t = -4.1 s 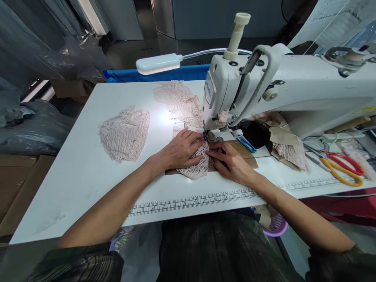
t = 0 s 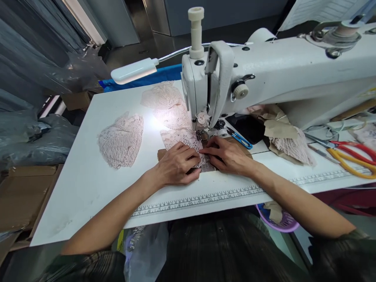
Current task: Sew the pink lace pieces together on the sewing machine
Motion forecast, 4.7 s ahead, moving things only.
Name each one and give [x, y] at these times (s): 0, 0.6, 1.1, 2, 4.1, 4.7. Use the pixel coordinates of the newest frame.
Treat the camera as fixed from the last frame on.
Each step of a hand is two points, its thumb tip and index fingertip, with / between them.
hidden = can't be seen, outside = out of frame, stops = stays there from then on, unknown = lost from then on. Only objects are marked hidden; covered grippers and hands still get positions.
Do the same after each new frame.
pink lace piece: [182, 143] [180, 139] [179, 136] [176, 130] [178, 121] [178, 121]
pink lace piece: hidden hidden hidden hidden [121, 143] [164, 171]
left hand: [200, 169]/[200, 163] [200, 167]/[200, 157] [200, 164]/[199, 150] [198, 158]/[197, 140] [128, 145]/[129, 146] [152, 153]/[154, 147]
right hand: [211, 157]/[200, 153] [207, 152]/[199, 144] [208, 153]/[200, 144] [211, 141]/[210, 148] unknown

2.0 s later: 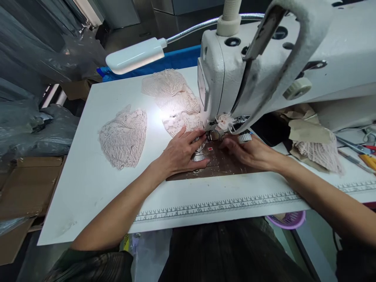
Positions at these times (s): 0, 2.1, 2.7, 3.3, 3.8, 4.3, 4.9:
pink lace piece: [183, 127] [186, 117] stops
pink lace piece: hidden [123, 142] [170, 174] [190, 190] [187, 274] [191, 173] [194, 172]
left hand: [208, 160]/[206, 140] [131, 144]/[132, 145] [158, 155]/[159, 147] [190, 184]/[192, 173] [195, 259]/[202, 246] [178, 144]/[182, 135] [204, 164]/[208, 144]

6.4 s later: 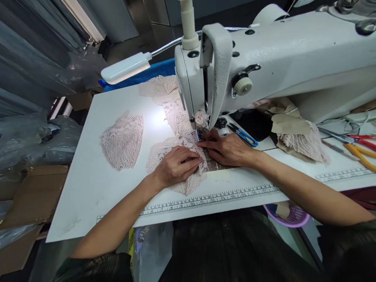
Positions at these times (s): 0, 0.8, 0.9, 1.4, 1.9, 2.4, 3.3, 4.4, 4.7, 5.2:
left hand: [198, 165]/[202, 164] [199, 168]/[200, 169] [199, 168]/[200, 169] [199, 168]/[200, 168] [196, 160]/[196, 148] [196, 160]/[196, 146] [196, 155]/[200, 143] stops
right hand: [209, 151]/[198, 144] [210, 150]/[198, 144] [208, 151]/[197, 145] [213, 156]/[198, 153] [211, 159]/[199, 157] stops

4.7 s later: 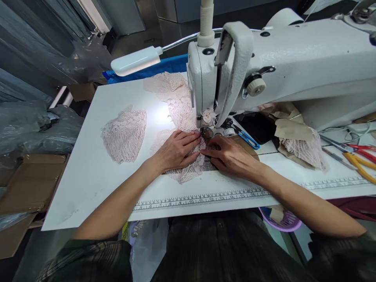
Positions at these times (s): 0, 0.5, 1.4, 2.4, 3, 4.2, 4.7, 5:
pink lace piece: [183, 156] [183, 155] [183, 156] [184, 152] [181, 149] stops
left hand: [198, 154]/[203, 143] [198, 154]/[202, 143] [199, 154]/[202, 143] [200, 146]/[200, 133] [200, 160]/[200, 160] [202, 160]/[202, 160] [201, 167]/[203, 163] [201, 167]/[203, 163]
right hand: [213, 157]/[202, 156] [210, 157]/[202, 155] [211, 156]/[200, 155] [212, 148]/[202, 142] [221, 141]/[213, 144] [214, 150]/[202, 144] [215, 154]/[202, 149] [214, 154]/[202, 149]

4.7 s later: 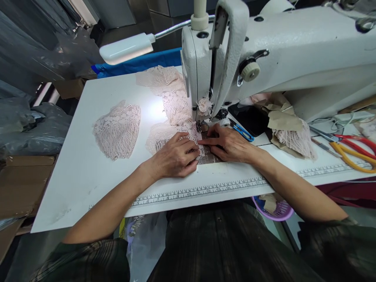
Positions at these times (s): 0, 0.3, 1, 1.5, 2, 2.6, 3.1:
pink lace piece: [176, 142] [176, 142] [173, 135] [172, 132] [172, 131] [169, 129] [160, 131]
left hand: [198, 161]/[199, 157] [198, 160]/[199, 157] [197, 153]/[199, 147] [195, 149]/[198, 140] [194, 144]/[197, 134] [192, 141]/[196, 131] [188, 141]/[185, 134]
right hand: [211, 148]/[198, 144] [210, 148]/[198, 143] [209, 144]/[198, 136] [209, 144]/[200, 138] [209, 143]/[200, 134] [209, 134]/[211, 134] [218, 128]/[217, 132]

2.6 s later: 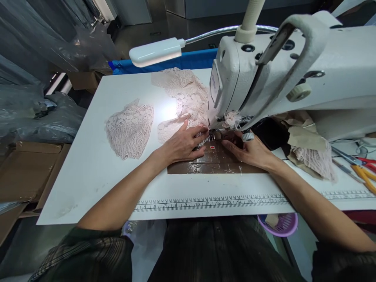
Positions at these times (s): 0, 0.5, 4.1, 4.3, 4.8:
pink lace piece: [192, 105] [192, 105] [170, 89] [179, 88] [193, 85]
pink lace piece: [182, 132] [174, 134] [181, 145] [187, 130] [183, 117]
left hand: [205, 147]/[210, 137] [202, 147]/[198, 139] [178, 115]/[179, 107] [185, 122]/[182, 122] [174, 120]/[179, 113]
right hand: [225, 142]/[225, 141] [234, 137]/[232, 141] unknown

